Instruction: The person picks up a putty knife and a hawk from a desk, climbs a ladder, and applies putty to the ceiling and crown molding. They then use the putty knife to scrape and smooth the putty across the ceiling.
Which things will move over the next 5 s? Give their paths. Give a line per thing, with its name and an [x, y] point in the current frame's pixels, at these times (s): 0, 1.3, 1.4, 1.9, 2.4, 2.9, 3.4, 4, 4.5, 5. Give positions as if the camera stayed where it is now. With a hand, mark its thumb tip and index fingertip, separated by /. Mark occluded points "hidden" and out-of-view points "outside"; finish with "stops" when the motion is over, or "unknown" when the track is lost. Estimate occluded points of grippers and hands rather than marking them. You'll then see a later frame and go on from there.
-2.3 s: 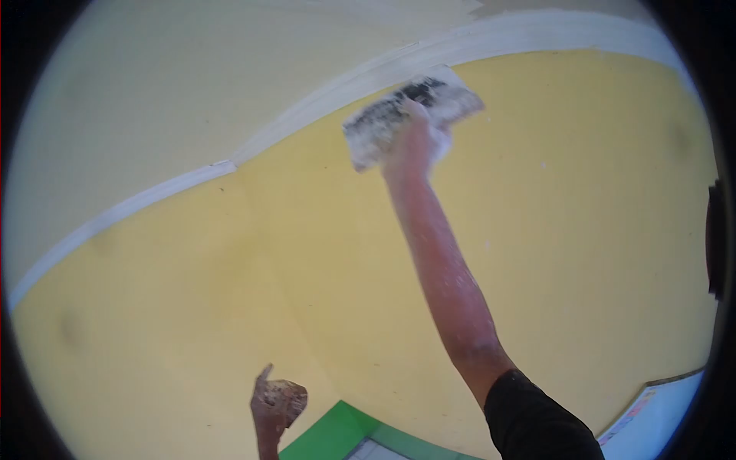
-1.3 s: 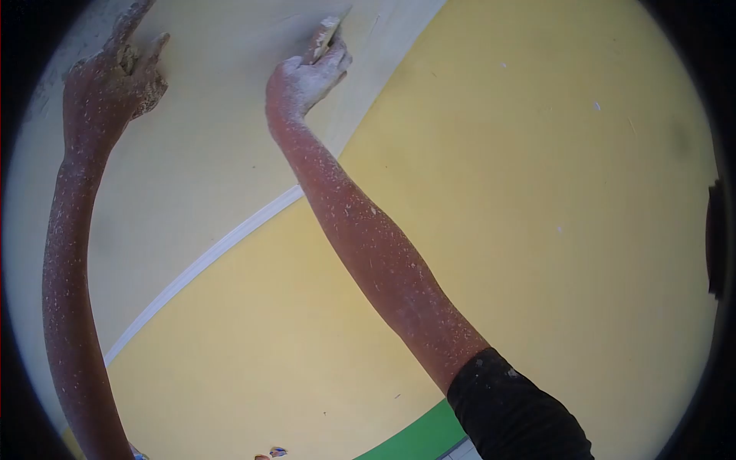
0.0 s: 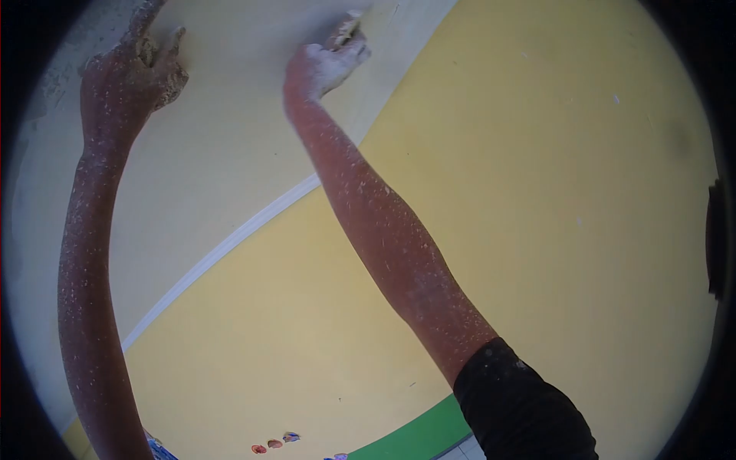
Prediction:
rectangular plastering trowel (hawk): [342, 34] [352, 34] [344, 37] [340, 28] [343, 1] outside outside outside outside [352, 7]
putty knife: [164, 75] [152, 74] [153, 71] [149, 73] [139, 53] [140, 70] [141, 82] [139, 79] [150, 65] [204, 65]
left hand: [171, 40]/[164, 4] [159, 41]/[150, 6] [159, 40]/[150, 8] [155, 47]/[147, 7] [153, 41]/[148, 0] [158, 59]/[151, 12] [153, 67]/[141, 23] [152, 70]/[142, 30] [181, 63]/[169, 24] [223, 71]/[227, 34]
right hand: [348, 41]/[356, 28] [333, 41]/[351, 24] [329, 43]/[350, 23] [336, 33]/[345, 18] [325, 21]/outside outside outside outside outside outside

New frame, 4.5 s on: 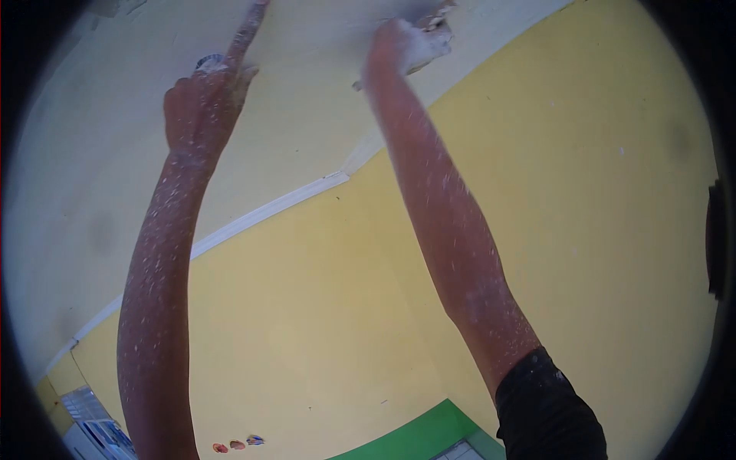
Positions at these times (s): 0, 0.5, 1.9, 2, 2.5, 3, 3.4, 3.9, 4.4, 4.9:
rectangular plastering trowel (hawk): [416, 37] [411, 48] [403, 47] [408, 44] [414, 42] [421, 42] [412, 45] [386, 19] [347, 100] [433, 341]
putty knife: [213, 63] [264, 76] [266, 66] [268, 68] [272, 67] [272, 66] [269, 67] [262, 96] [323, 371] [358, 330]
left hand: [246, 71]/[242, 24] [282, 87]/[294, 51] [276, 85]/[312, 42] [267, 85]/[304, 38] [269, 84]/[300, 43] [270, 84]/[297, 45] [272, 82]/[306, 39] [267, 115]/[285, 69] [328, 363]/[324, 360] [403, 458]/outside
right hand: [418, 20]/[418, 12] [392, 27]/[400, 23] [399, 37]/[395, 33] [402, 32]/[399, 29] [417, 34]/[411, 27] [387, 40]/[395, 37] [426, 33]/[422, 26] [377, 28]/[404, 5] [341, 127]/[347, 81] outside/[421, 458]

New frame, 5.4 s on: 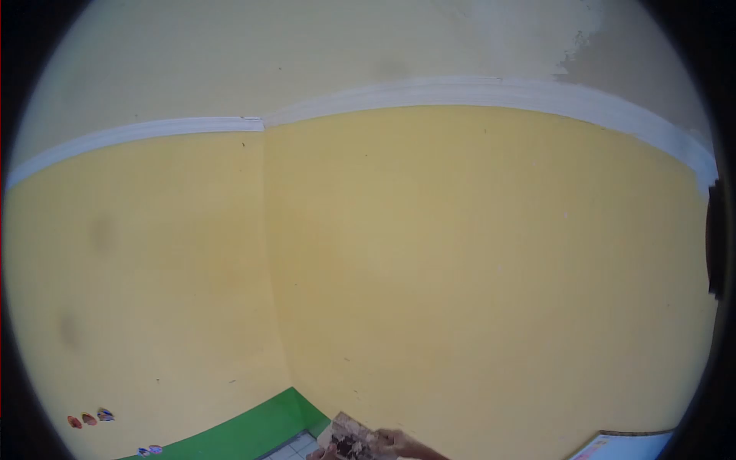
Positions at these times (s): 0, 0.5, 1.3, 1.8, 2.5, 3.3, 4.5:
rectangular plastering trowel (hawk): [354, 443] [517, 6] [526, 7] outside [514, 57] [477, 22] [489, 57]
putty knife: [359, 287] [424, 236] [483, 188] [482, 196] [466, 216] [490, 170] [488, 155]
left hand: [332, 444]/[339, 448] [462, 272]/[437, 228] [523, 219]/[492, 184] [523, 236]/[489, 184] [502, 253]/[475, 208] [532, 208]/[496, 162] [529, 203]/[495, 149]
right hand: [374, 448]/[368, 437] [554, 22]/outside outside [511, 7]/outside [548, 55]/[507, 35] [524, 24]/[478, 10] [529, 62]/[483, 47]

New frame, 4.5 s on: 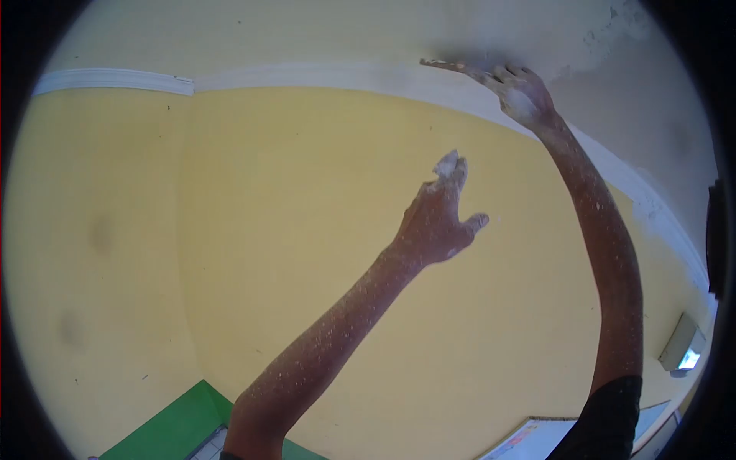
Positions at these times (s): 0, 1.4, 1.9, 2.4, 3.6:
rectangular plastering trowel (hawk): [469, 71] [251, 427] [246, 416] [239, 420] [302, 87]
putty knife: [446, 166] hidden hidden hidden [446, 77]
left hand: [481, 218]/[453, 160] [247, 438]/[246, 430] [242, 436]/[250, 428] [236, 437]/[245, 430] [263, 126]/[296, 71]
right hand: [506, 86]/[469, 62] [279, 418]/[264, 424] [271, 412]/[258, 416] [265, 413]/[255, 413] [461, 47]/[452, 44]

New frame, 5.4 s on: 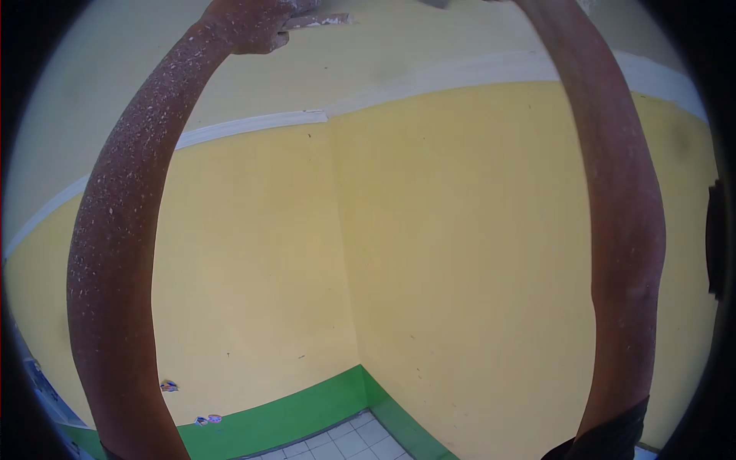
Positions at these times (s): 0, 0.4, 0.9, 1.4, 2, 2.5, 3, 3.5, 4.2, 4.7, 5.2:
rectangular plastering trowel (hawk): hidden [305, 26] [284, 30] [283, 32] [282, 32] [287, 40] [284, 38] [285, 38] [285, 38] [270, 41] [274, 45]
putty knife: hidden [459, 3] [486, 22] [487, 19] [489, 16] [460, 11] [472, 6] [462, 2] outside outside outside

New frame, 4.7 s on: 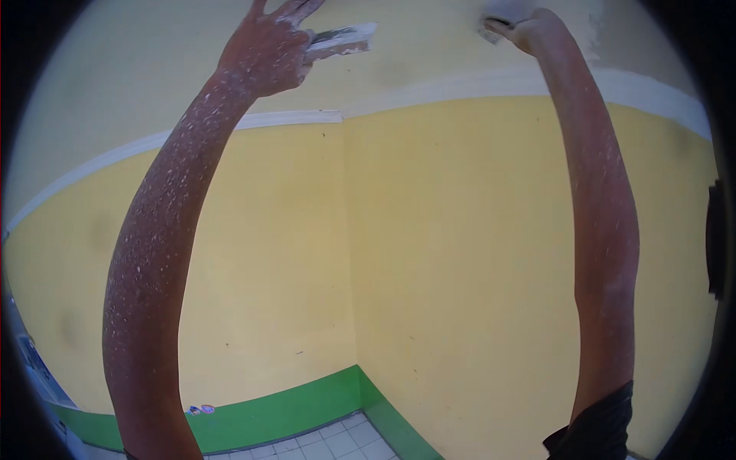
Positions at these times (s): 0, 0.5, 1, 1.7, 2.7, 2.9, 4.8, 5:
rectangular plastering trowel (hawk): [328, 44] [329, 48] [374, 75] [414, 72] [427, 65] [435, 60] [411, 69] [405, 84]
putty knife: [498, 24] [492, 21] [476, 23] [535, 57] [538, 61] [490, 42] [495, 37] [534, 62]
left hand: [317, 50]/[304, 36] [307, 54]/[301, 41] [372, 77]/[370, 58] [393, 75]/[381, 62] [400, 72]/[408, 54] [411, 72]/[425, 52] [392, 71]/[382, 66] [371, 83]/[362, 73]
right hand: [481, 11]/[487, 7] [479, 8]/[497, 14] [482, 19]/[497, 16] [517, 43]/[524, 36] [520, 57]/[528, 46] [522, 67]/[523, 55] [526, 21]/[517, 26] [542, 44]/[530, 36]

